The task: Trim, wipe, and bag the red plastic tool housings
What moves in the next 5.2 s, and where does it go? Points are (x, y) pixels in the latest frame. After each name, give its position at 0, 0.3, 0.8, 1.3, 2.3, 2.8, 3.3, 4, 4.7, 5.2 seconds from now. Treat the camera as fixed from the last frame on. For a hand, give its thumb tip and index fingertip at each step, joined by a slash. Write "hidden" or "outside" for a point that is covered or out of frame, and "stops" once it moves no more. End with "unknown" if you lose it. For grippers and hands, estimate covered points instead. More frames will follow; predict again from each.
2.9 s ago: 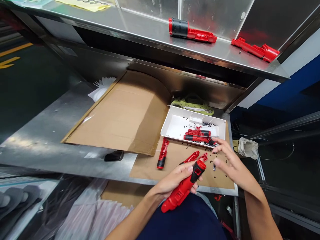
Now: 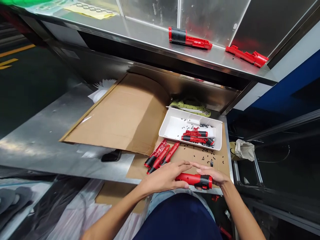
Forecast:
red housing with black grip: (193, 180) (190, 173) (188, 173) (191, 176) (192, 171) (184, 174) (185, 174) (187, 174) (188, 173) (185, 166)
left hand: (192, 189)/(195, 171) (190, 183)/(183, 185) (188, 184)/(182, 185) (191, 188)/(183, 189) (189, 182)/(182, 185) (182, 185)/(177, 183) (183, 185)/(177, 184) (187, 184)/(178, 183) (189, 182)/(181, 183) (161, 163)/(152, 154)
right hand: (197, 171)/(187, 163) (218, 153)/(206, 154) (209, 172)/(209, 167) (205, 174)/(206, 178) (205, 167)/(205, 166) (218, 165)/(215, 164) (199, 186)/(198, 173) (201, 174)/(198, 173) (204, 177)/(195, 163) (183, 171)/(183, 172)

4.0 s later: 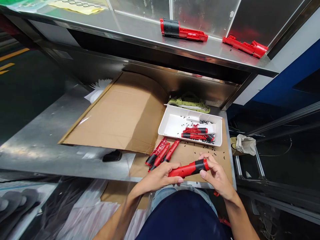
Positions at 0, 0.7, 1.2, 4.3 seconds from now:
red housing with black grip: (186, 171) (188, 170) (185, 163) hidden
left hand: (186, 180)/(178, 180) (188, 179)/(181, 180) (161, 161)/(152, 153) unknown
right hand: (200, 171)/(197, 169) (204, 174)/(195, 160) (184, 168)/(184, 169) unknown

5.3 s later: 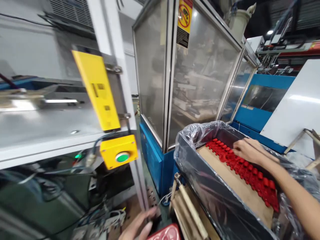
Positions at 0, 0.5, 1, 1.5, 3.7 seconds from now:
all-red plastic housing: hidden outside hidden outside (23, 106)
right hand: (233, 151)/(236, 156) (86, 226)/(95, 226) unknown

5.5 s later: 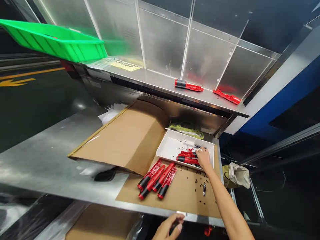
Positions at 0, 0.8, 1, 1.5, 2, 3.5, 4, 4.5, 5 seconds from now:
red housing with black grip: (190, 155) (185, 204) (194, 197) (200, 184) (208, 180) (204, 169) (204, 169) stops
metal nail clippers: (205, 189) (205, 188) (203, 186) (218, 181) (223, 164) (212, 189) (211, 188) (211, 188) (221, 193)
left hand: (181, 226)/(184, 219) (189, 185)/(195, 193) (194, 179)/(202, 189) (202, 176)/(199, 168) (199, 190)/(208, 180) (201, 165)/(208, 167) stops
right hand: (192, 154)/(194, 151) (203, 184)/(204, 183) (202, 185)/(203, 187) (217, 181)/(214, 185) (222, 162)/(220, 166) (214, 195)/(216, 191) (211, 194)/(214, 189) (212, 192)/(215, 190) (218, 198)/(223, 195)

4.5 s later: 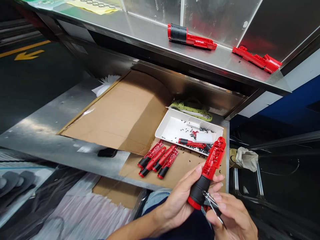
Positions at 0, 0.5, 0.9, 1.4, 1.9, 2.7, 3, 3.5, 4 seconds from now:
metal nail clippers: (212, 203) (227, 209) (214, 204) (213, 205) (216, 206) (225, 210) (216, 205) stops
left hand: (203, 166)/(213, 165) (204, 166)/(212, 168) (206, 168)/(214, 164) (206, 169)/(214, 165) (204, 167)/(213, 169) (207, 167)/(214, 170) (206, 168)/(216, 169) (210, 169)/(217, 168) (208, 168)/(217, 171)
right hand: (213, 213)/(217, 209) (221, 219)/(229, 215) (213, 215)/(219, 210) (211, 210)/(214, 214) (216, 218)/(223, 211) (221, 219)/(229, 216) (214, 216)/(221, 211) (216, 212)/(220, 214) (216, 217)/(222, 212)

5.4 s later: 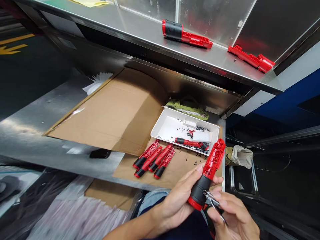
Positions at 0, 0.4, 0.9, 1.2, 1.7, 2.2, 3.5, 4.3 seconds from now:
red housing with black grip: (207, 175) (207, 174) (206, 173) (205, 172) (201, 168) (194, 173) (192, 178) (197, 180)
metal nail clippers: (213, 201) (213, 201) (227, 205) (216, 204) (226, 193) (216, 173) hidden hidden
left hand: (204, 166)/(214, 169) (205, 166)/(212, 165) (201, 165)/(211, 165) (202, 164)/(211, 165) (199, 164)/(206, 163) (192, 166)/(201, 173) (183, 182)/(194, 164) (189, 181)/(200, 167)
right hand: (210, 211)/(217, 205) (211, 208)/(217, 207) (222, 216)/(229, 213) (226, 218)/(227, 203) (218, 198)/(218, 182) (216, 177)/(213, 173) (213, 221)/(207, 226) (208, 213)/(212, 211)

